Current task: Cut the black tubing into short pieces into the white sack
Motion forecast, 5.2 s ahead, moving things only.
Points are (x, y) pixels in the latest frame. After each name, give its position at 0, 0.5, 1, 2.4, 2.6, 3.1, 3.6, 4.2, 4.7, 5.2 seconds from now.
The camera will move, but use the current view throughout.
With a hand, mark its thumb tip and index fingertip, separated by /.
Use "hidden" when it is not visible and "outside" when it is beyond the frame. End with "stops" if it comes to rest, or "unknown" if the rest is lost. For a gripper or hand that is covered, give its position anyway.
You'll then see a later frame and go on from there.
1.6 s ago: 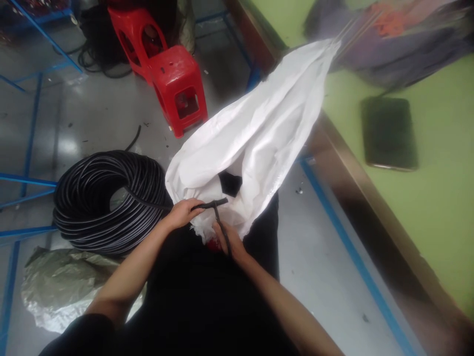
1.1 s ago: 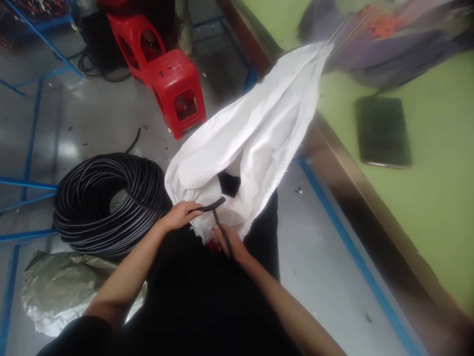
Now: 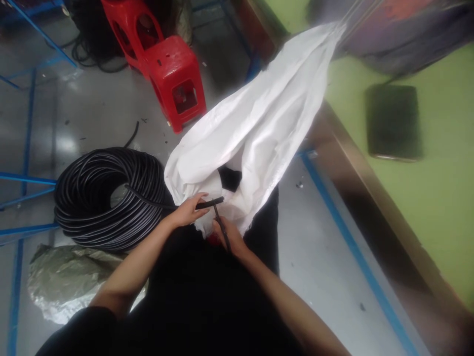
black scissors: (221, 225) (220, 227) (220, 227) (219, 224) (219, 225) (219, 228) (221, 221) (220, 211) (220, 225) (221, 226)
black tubing: (203, 205) (204, 206) (205, 207) (201, 201) (202, 204) (202, 207) (195, 203) (191, 208) (207, 200) (207, 205)
left hand: (208, 210)/(210, 196) (206, 209)/(208, 210) (209, 211)/(210, 212) (204, 204)/(206, 203) (206, 208)/(208, 208) (205, 210)/(207, 211) (201, 206)/(204, 200) (190, 212)/(193, 208) (207, 204)/(207, 203) (209, 208)/(209, 210)
right hand: (213, 220)/(211, 221) (210, 223)/(210, 221) (211, 224)/(213, 232) (209, 221)/(209, 217) (209, 220)/(209, 218) (208, 224)/(210, 232) (210, 218)/(213, 227) (211, 205)/(210, 210) (213, 224)/(210, 215) (212, 222)/(212, 229)

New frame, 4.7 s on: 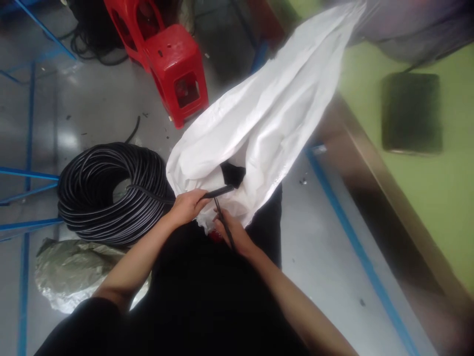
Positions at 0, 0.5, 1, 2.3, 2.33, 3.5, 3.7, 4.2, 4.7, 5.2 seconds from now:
black scissors: (223, 221) (223, 222) (224, 212) (223, 222) (222, 222) (225, 211) (226, 211) (226, 219) stops
black tubing: (209, 196) (209, 201) (205, 208) (210, 201) (210, 201) (198, 213) (200, 205) (204, 194) (209, 200) (208, 200)
left hand: (209, 199)/(209, 199) (212, 204)/(211, 206) (209, 212)/(214, 197) (210, 206)/(210, 203) (210, 205)/(210, 202) (199, 218)/(201, 207) (198, 209)/(200, 203) (203, 199)/(205, 194) (208, 204)/(209, 199) (207, 204)/(209, 200)
right hand: (215, 220)/(212, 211) (214, 217)/(214, 224) (213, 211)/(214, 216) (214, 219)/(212, 218) (214, 219)/(213, 219) (215, 205)/(216, 212) (219, 205)/(216, 212) (217, 218)/(215, 210) (214, 217)/(214, 210) (214, 216)/(213, 221)

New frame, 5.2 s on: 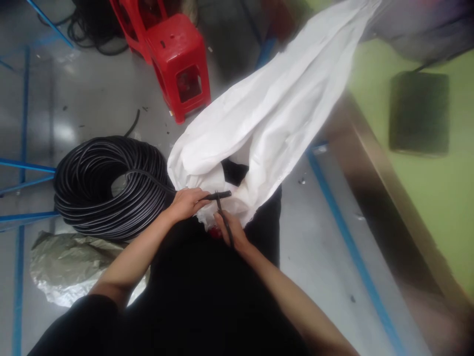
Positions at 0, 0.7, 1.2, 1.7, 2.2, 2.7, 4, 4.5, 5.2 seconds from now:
black scissors: (224, 218) (227, 214) (229, 207) (225, 217) (224, 216) (228, 215) (223, 217) (223, 219) (227, 211)
black tubing: (210, 197) (198, 192) (201, 209) (210, 190) (211, 199) (201, 193) (210, 199) (209, 198) (207, 209)
left hand: (209, 201)/(210, 196) (199, 196)/(201, 190) (199, 213)/(202, 204) (208, 195)/(207, 193) (210, 202)/(211, 199) (203, 197)/(206, 192) (209, 202)/(208, 198) (209, 202)/(209, 197) (212, 213)/(215, 205)
right hand: (215, 213)/(213, 217) (218, 211)/(220, 222) (219, 201)/(219, 208) (218, 214)/(215, 209) (216, 214)/(215, 217) (219, 213)/(221, 223) (214, 214)/(212, 208) (215, 215)/(215, 223) (215, 205)/(217, 216)

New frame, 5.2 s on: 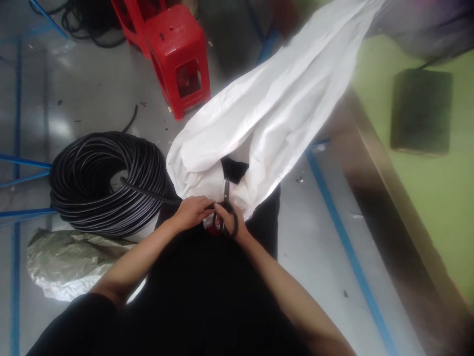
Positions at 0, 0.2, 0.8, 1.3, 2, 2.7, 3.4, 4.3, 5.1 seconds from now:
black scissors: (227, 209) (229, 207) (227, 217) (224, 216) (227, 209) (221, 216) (222, 216) (228, 206) (223, 218)
black tubing: (207, 207) (204, 206) (212, 190) (213, 198) (205, 209) (207, 193) (210, 197) (204, 207) (212, 199)
left hand: (212, 210)/(214, 202) (203, 211)/(206, 202) (210, 195)/(210, 191) (212, 202)/(213, 201) (211, 213)/(214, 205) (208, 196)/(208, 197) (214, 201)/(213, 203) (204, 211)/(207, 206) (213, 202)/(213, 204)
right hand: (215, 203)/(217, 213) (217, 200)/(218, 213) (218, 217)/(215, 208) (216, 214)/(215, 217) (216, 202)/(218, 212) (213, 215)/(211, 209) (214, 214)/(215, 218) (218, 201)/(218, 207) (215, 214)/(213, 208)

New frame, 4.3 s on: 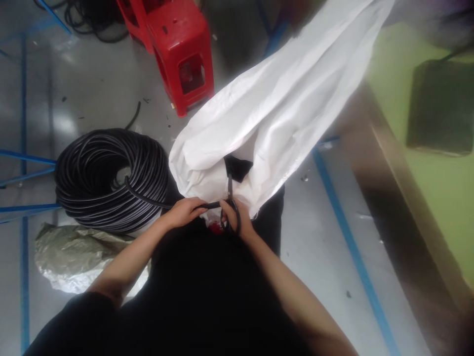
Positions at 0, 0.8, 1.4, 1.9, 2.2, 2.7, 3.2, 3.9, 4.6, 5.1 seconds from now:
black scissors: (230, 205) (225, 216) (226, 216) (226, 207) (229, 206) (226, 215) (228, 217) (232, 206) (225, 215) (225, 216)
black tubing: (206, 206) (214, 197) (206, 193) (205, 208) (201, 195) (213, 197) (215, 197) (207, 207) (210, 197) (211, 197)
left hand: (206, 210)/(209, 205) (216, 200)/(215, 203) (212, 195)/(210, 200) (210, 215)/(215, 194) (201, 200)/(204, 198) (213, 200)/(215, 201) (216, 201)/(217, 202) (211, 214)/(215, 197) (209, 200)/(212, 200) (212, 201)/(212, 204)
right hand: (220, 199)/(220, 206) (217, 213)/(216, 207) (217, 213)/(218, 221) (215, 203)/(218, 210) (221, 200)/(218, 202) (217, 213)/(215, 207) (220, 214)/(220, 219) (222, 201)/(222, 210) (215, 214)/(215, 206) (217, 214)/(217, 217)

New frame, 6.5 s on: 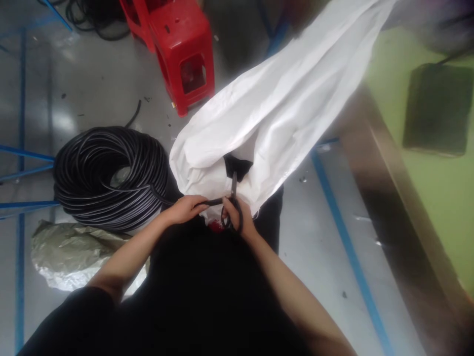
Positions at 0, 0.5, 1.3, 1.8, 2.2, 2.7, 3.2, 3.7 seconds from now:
black scissors: (233, 202) (223, 213) (223, 217) (227, 207) (233, 205) (225, 212) (228, 214) (230, 207)
black tubing: (206, 203) (209, 195) (204, 194) (209, 204) (206, 192) (212, 195) (209, 193) (209, 203)
left hand: (208, 206)/(211, 205) (210, 196)/(212, 198) (210, 197)/(210, 201) (215, 209)/(220, 198) (206, 196)/(207, 197) (211, 199)/(213, 200) (213, 197)/(214, 200) (216, 207)/(218, 206)
right hand: (224, 198)/(222, 204) (215, 212)/(214, 204) (214, 215)/(217, 222) (219, 203)/(217, 206) (226, 198)/(222, 203) (216, 209)/(214, 205) (219, 210)/(221, 221) (221, 202)/(220, 210)

